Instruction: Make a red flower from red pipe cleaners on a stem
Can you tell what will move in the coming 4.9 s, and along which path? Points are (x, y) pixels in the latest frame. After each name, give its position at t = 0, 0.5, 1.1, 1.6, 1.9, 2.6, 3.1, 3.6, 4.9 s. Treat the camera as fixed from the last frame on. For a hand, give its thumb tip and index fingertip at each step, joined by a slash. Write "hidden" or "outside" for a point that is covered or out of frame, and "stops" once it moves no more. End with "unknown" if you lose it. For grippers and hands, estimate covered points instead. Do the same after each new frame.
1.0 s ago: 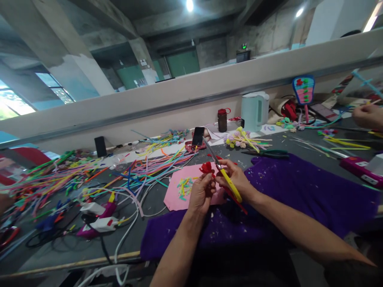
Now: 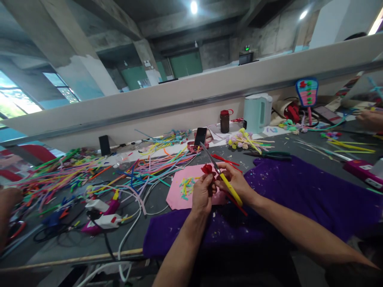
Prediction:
red pipe-cleaner flower on a stem: (208, 170) (209, 168) (209, 169) (206, 170) (205, 170) (201, 170) (199, 173) (198, 173) (196, 173)
scissors with yellow and red handles: (223, 176) (227, 171) (225, 173) (224, 175) (223, 176) (224, 181) (221, 184) stops
left hand: (213, 175)/(214, 174) (215, 175)/(218, 174) (211, 175)/(214, 174) (213, 175)/(210, 178) (209, 174)/(211, 174) (207, 176)/(208, 175) (205, 176)/(206, 177) stops
right hand: (215, 184)/(214, 168) (217, 180)/(217, 168) (216, 183)/(215, 168) (215, 184)/(214, 169) (215, 186)/(214, 170) (217, 185)/(216, 165) (216, 187)/(214, 168) (215, 189)/(213, 170) (214, 192)/(212, 173)

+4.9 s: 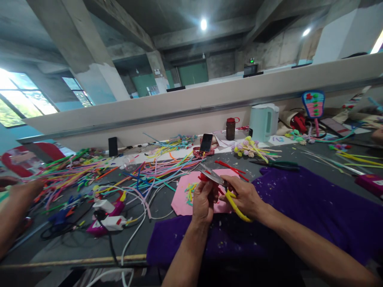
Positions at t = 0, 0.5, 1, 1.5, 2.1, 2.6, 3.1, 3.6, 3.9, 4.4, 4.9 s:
scissors with yellow and red handles: (229, 194) (229, 194) (232, 190) (234, 186) (228, 194) stops
right hand: (222, 198)/(221, 179) (224, 197)/(221, 179) (225, 196)/(222, 179) (226, 191)/(225, 175) (227, 195)/(224, 177) stops

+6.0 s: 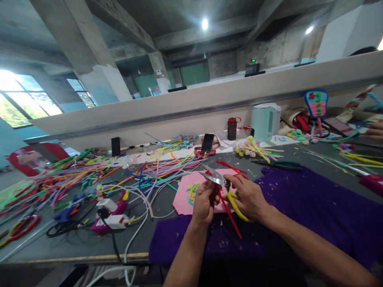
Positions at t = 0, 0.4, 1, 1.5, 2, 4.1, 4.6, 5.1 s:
red pipe-cleaner flower on a stem: (208, 176) (207, 178) (206, 177) (208, 176) (204, 177) (218, 187) (207, 177) (196, 168)
scissors with yellow and red handles: (230, 194) (230, 194) (230, 193) (236, 187) (230, 195) (238, 187) (235, 187) (256, 187)
left hand: (214, 182)/(217, 184) (214, 182)/(216, 185) (212, 181)/(215, 185) (211, 182)/(216, 181) (210, 181)/(213, 184) (218, 192)/(220, 193) (209, 184)/(209, 182) (198, 175)/(199, 177)

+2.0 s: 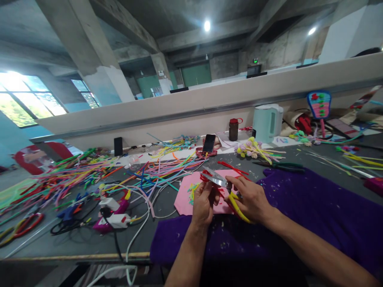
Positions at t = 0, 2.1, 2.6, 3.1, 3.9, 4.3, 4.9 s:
red pipe-cleaner flower on a stem: (206, 177) (220, 187) (209, 178) (198, 168) (212, 177) stops
scissors with yellow and red handles: (232, 195) (241, 187) (239, 187) (259, 188) (284, 189) (275, 193) (283, 190)
left hand: (212, 182)/(215, 185) (219, 193)/(222, 193) (211, 184)/(211, 183) (200, 175)/(201, 177) (214, 189)/(217, 184) (214, 189)/(213, 189) (212, 187)/(213, 185)
right hand: (229, 197)/(227, 179) (231, 190)/(227, 182) (230, 192)/(226, 182) unknown

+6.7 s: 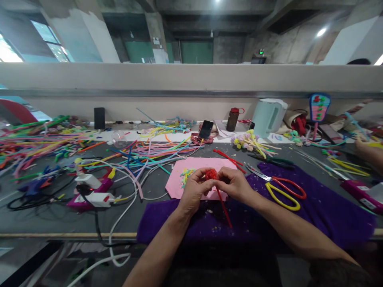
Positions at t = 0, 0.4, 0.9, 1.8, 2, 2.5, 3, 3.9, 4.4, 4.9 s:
red pipe-cleaner flower on a stem: (211, 175) (210, 178) (214, 172) (202, 167) (202, 167) (204, 168) (191, 164) (188, 207) (192, 169) (203, 152)
dark green needle-nose pliers: (276, 161) (276, 161) (276, 161) (276, 154) (276, 156) (271, 158) (285, 159) (199, 213) (210, 184) (233, 161)
left hand: (217, 182)/(213, 170) (217, 184)/(214, 171) (217, 180)/(216, 173) (208, 174)/(207, 171) (209, 174)/(208, 172) (209, 175)/(209, 173) (199, 173)/(199, 170) (190, 219)/(193, 218) (199, 180)/(202, 180) (208, 158)/(212, 159)
right hand: (215, 182)/(218, 185) (214, 185)/(217, 188) (218, 179)/(215, 180) (281, 159)/(279, 159) (279, 164)/(276, 162) (276, 164)/(276, 162) (282, 161)/(287, 161) (204, 232)/(203, 225) (223, 198)/(218, 194) (235, 175)/(231, 168)

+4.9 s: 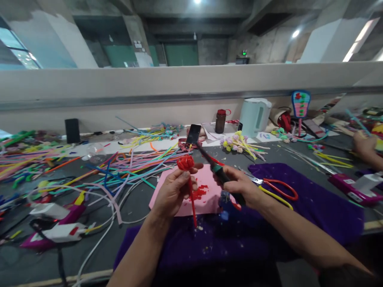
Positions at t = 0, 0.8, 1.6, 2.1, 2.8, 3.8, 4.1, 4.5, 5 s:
red pipe-cleaner flower on a stem: (186, 165) (177, 168) (178, 164) (178, 166) (181, 166) (182, 167) stops
dark green needle-nose pliers: (220, 173) (218, 176) (221, 177) (219, 182) (220, 182) (219, 183) (220, 183) (219, 185) (220, 188)
left hand: (192, 172)/(197, 172) (180, 172)/(182, 171) (179, 171)/(183, 168) (178, 172)/(182, 172) (180, 174)/(185, 173) (181, 176)/(184, 181) (180, 176)/(185, 177) stops
right hand: (224, 188)/(219, 180) (231, 196)/(224, 193) (230, 195)/(226, 189) (232, 200)/(226, 192) (231, 199)/(224, 192) (230, 201)/(223, 195) (229, 200)/(224, 197) (228, 201)/(226, 200) (229, 202)/(231, 202)

